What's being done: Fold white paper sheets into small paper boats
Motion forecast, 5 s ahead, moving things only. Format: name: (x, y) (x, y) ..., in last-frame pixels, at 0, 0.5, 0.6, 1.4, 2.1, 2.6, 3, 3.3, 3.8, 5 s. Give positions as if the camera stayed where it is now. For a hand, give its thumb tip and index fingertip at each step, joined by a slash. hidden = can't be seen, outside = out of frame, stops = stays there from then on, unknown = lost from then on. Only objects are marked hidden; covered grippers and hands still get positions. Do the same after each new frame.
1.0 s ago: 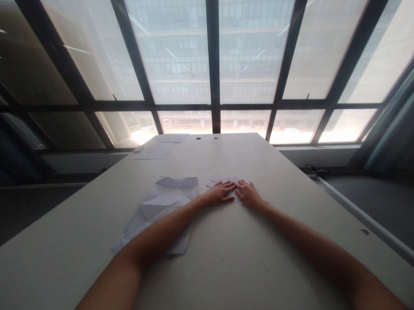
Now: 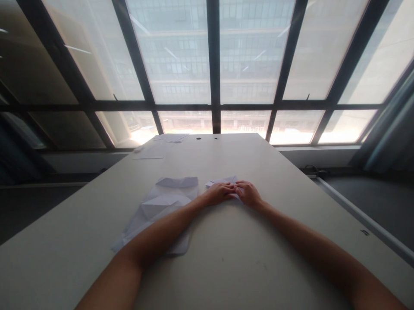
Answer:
left hand: (235, 198)/(238, 194) (232, 191)/(237, 191) (231, 189)/(235, 189) (220, 184)/(225, 180) (232, 193)/(235, 184) (233, 194)/(236, 185) (233, 194)/(236, 184) (232, 194)/(235, 184) (233, 194)/(237, 186) (228, 190)/(230, 182)
right hand: (235, 188)/(232, 187) (235, 193)/(231, 189) (237, 190)/(234, 191) (243, 187)/(239, 183) (233, 194)/(231, 185) (233, 193)/(231, 184) (232, 193)/(234, 184) (235, 191)/(240, 186) (234, 191)/(234, 184) (236, 190)/(237, 183)

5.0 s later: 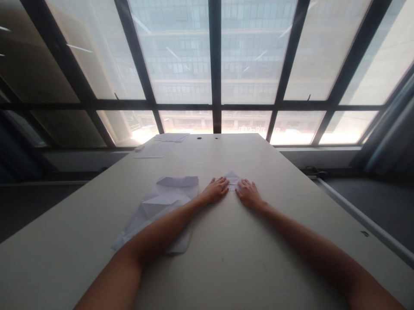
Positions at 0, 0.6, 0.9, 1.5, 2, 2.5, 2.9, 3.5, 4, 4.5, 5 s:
left hand: (228, 189)/(230, 182) (228, 189)/(231, 182) (230, 190)/(231, 185) (227, 186)/(229, 187) (221, 186)/(231, 182) (234, 194)/(236, 183) (234, 195)/(237, 183) (234, 194)/(236, 183) (233, 194)/(236, 183) (231, 190)/(229, 181) (224, 185)/(222, 179)
right hand: (237, 190)/(238, 183) (237, 189)/(238, 182) (236, 190)/(239, 186) (239, 186)/(238, 187) (246, 185)/(238, 181) (234, 192)/(232, 184) (231, 194)/(232, 183) (232, 192)/(234, 183) (239, 187)/(249, 179) (234, 190)/(237, 183) (243, 184)/(244, 185)

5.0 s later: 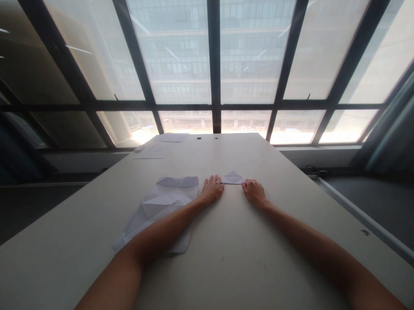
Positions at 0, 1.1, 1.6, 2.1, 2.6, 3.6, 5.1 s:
left hand: (224, 185)/(222, 179) (223, 185)/(228, 183) (223, 184)/(227, 182) (224, 183)/(226, 179) (222, 176)/(223, 181) (226, 181)/(226, 183) (223, 184)/(226, 183)
right hand: (243, 183)/(244, 185) (239, 190)/(247, 187) (238, 193)/(244, 182) (243, 183)/(243, 183) (247, 180)/(246, 182) stops

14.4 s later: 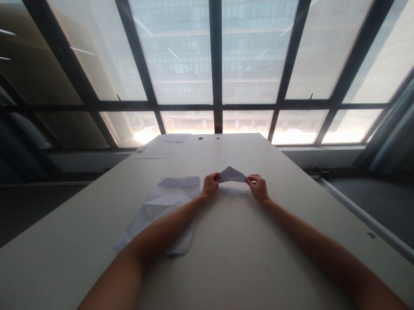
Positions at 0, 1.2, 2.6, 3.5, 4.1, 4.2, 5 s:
small folded white paper: (232, 176) (235, 185) (235, 197) (236, 197) (233, 190) (234, 190) (236, 195)
left hand: (220, 178)/(223, 174) (222, 184)/(227, 184) (236, 199)/(243, 188) (237, 199)/(244, 191) (232, 191)/(237, 184) (232, 192)/(236, 183) (235, 201)/(242, 190)
right hand: (245, 178)/(246, 179) (250, 184)/(248, 182) (239, 190)/(235, 186) (242, 187)/(240, 180) (235, 196)/(234, 183) (234, 198)/(234, 183) (240, 186)/(238, 181)

